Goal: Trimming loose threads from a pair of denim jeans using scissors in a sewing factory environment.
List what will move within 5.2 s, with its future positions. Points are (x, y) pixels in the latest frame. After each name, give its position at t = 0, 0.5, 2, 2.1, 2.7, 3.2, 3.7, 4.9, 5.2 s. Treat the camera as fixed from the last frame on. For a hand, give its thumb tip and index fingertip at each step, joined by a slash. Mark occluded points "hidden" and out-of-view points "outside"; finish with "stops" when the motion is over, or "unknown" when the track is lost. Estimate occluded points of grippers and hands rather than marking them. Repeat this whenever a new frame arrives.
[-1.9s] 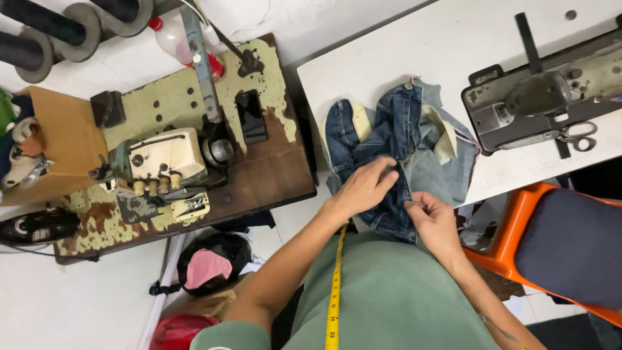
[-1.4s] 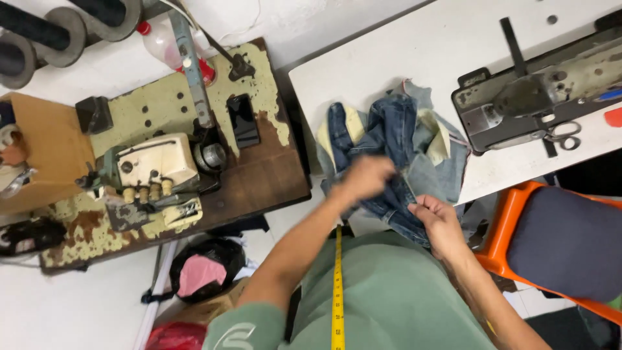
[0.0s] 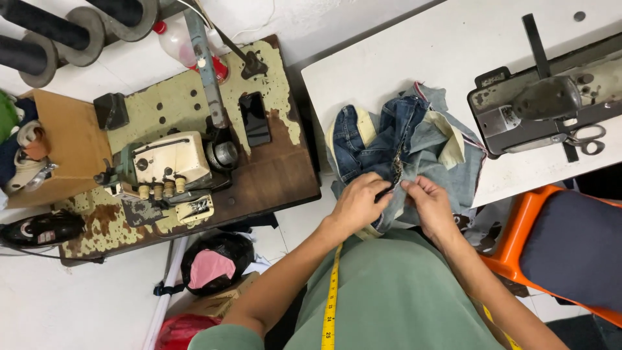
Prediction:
left hand: (391, 193)/(392, 185) (375, 180)/(375, 182) (389, 196)/(390, 195) (388, 196)/(386, 198) (349, 173)/(349, 172) (387, 194)/(389, 193) (392, 215)/(391, 211) (389, 188)/(388, 187) (388, 179)/(389, 180)
right hand: (404, 183)/(406, 194) (391, 198)/(398, 204) (395, 199)/(395, 203) (396, 201)/(396, 204) (391, 202)/(388, 200) (396, 198)/(395, 204) (393, 187)/(396, 198) (400, 199)/(395, 195) (401, 201)/(399, 192)

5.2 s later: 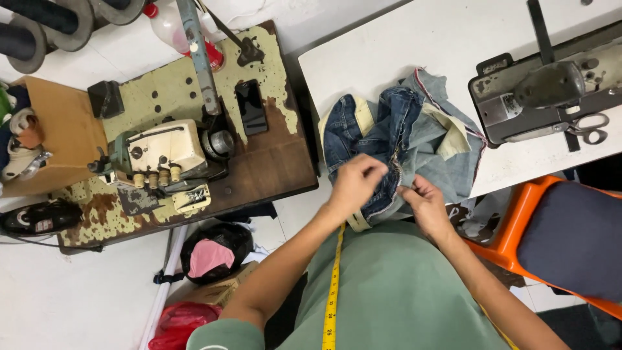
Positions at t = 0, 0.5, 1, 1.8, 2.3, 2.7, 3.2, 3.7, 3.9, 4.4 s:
left hand: (385, 168)/(386, 169) (390, 180)/(387, 180) (406, 178)/(398, 158) (376, 156)/(377, 163) (369, 158)/(366, 157) (392, 180)/(393, 179) (392, 181)/(388, 180) (394, 181)/(393, 174) (376, 165)/(377, 166) (393, 205)/(389, 199)
right hand: (399, 190)/(396, 181) (399, 192)/(395, 192) (400, 191)/(397, 184) (398, 189)/(395, 182) (398, 188)/(393, 190) (400, 189)/(400, 189) (396, 190)/(397, 197) (397, 191)/(396, 188) (399, 192)/(398, 189) (382, 169)/(385, 173)

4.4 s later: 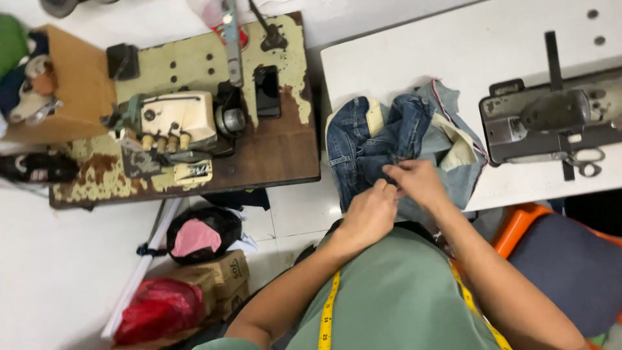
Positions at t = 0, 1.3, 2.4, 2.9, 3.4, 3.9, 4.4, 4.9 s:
blue denim jeans: (404, 144) (419, 158) stops
left hand: (396, 203)/(392, 197) (420, 190)/(424, 190) (422, 187)/(421, 198) (429, 191)/(431, 188) (419, 193)/(419, 194) (420, 194)/(427, 191) (411, 184)/(417, 180) (437, 202)/(422, 176)
right hand: (389, 168)/(391, 174) (427, 193)/(422, 190) (429, 189)/(428, 195) (431, 185)/(427, 184) (429, 197)/(431, 195) (435, 194)/(432, 187) (451, 189)/(441, 179) (425, 185)/(423, 189)

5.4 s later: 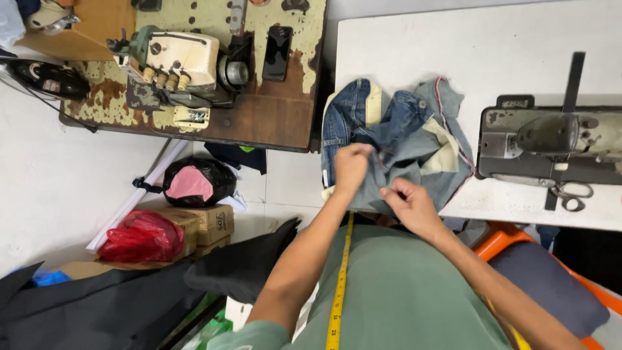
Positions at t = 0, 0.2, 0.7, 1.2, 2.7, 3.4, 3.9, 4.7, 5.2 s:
blue denim jeans: (397, 144) (395, 143) (392, 147) (394, 145) (393, 148) (382, 142) (388, 138) (376, 124) (368, 131)
large metal scissors: (550, 186) (550, 186) (550, 186) (550, 186) (550, 186) (550, 186) (550, 186) (507, 186) (396, 205)
left hand: (369, 147)/(374, 147) (350, 140)/(367, 158) (398, 211)/(397, 200) (391, 178)/(393, 174) (390, 189)/(398, 184) (358, 105)/(370, 94) (411, 151)/(413, 141) (390, 145)/(399, 135) (387, 166)/(400, 151)
right hand: (387, 190)/(389, 200) (413, 169)/(412, 170) (398, 177)/(396, 175) (409, 177)/(409, 168) (398, 193)/(393, 195) (410, 137)/(408, 140) (504, 192)/(516, 166) (508, 184)/(507, 187) (391, 167)/(400, 170)

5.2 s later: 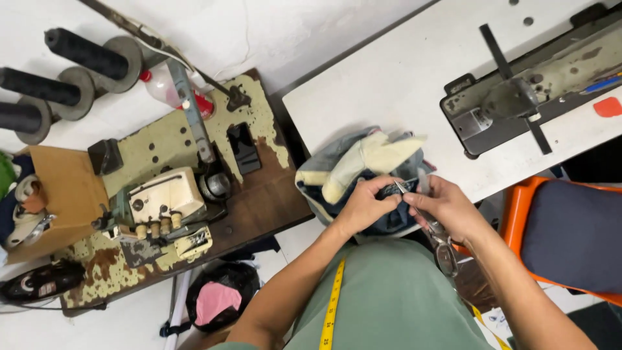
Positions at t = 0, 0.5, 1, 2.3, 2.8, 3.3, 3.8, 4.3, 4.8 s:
large metal scissors: (432, 228) (444, 226) stops
left hand: (403, 198)/(404, 179) (403, 197)/(407, 180) (404, 199)/(408, 181) (376, 184)/(381, 189) (404, 201)/(397, 202) (403, 199)/(405, 198) (392, 196)/(393, 203) (396, 192)/(409, 186) (410, 212)/(406, 190)
right hand: (406, 197)/(414, 195) (418, 187)/(423, 190) (425, 182)/(428, 186) (423, 207)/(416, 199) (416, 211)/(412, 203) (418, 208)/(412, 202) (416, 205)/(411, 200) (418, 206)/(412, 200) (422, 204)/(416, 199)

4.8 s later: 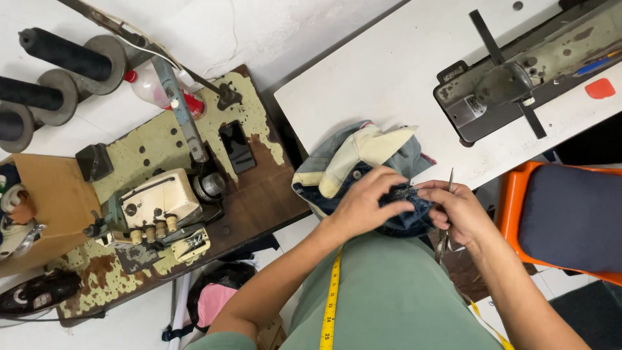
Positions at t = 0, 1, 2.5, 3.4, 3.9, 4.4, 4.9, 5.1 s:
blue denim jeans: (367, 173) (366, 172) (373, 174) (352, 186) (359, 181) stops
large metal scissors: (446, 219) (433, 222) (437, 213) (401, 210) (416, 205) (419, 227) (409, 224) (410, 224)
left hand: (412, 203)/(407, 181) (394, 204)/(401, 201) (395, 187)/(383, 175) (346, 198)/(342, 202) (368, 185)/(369, 182) (371, 197)/(369, 189) (373, 202)/(370, 193) (373, 205)/(372, 198)
right hand: (423, 194)/(417, 189) (412, 216)/(409, 210) (410, 187)/(407, 185) (331, 175)/(349, 172) (436, 162)/(412, 172) (390, 198)/(391, 207) (374, 191)/(386, 204) (378, 195)/(385, 203)

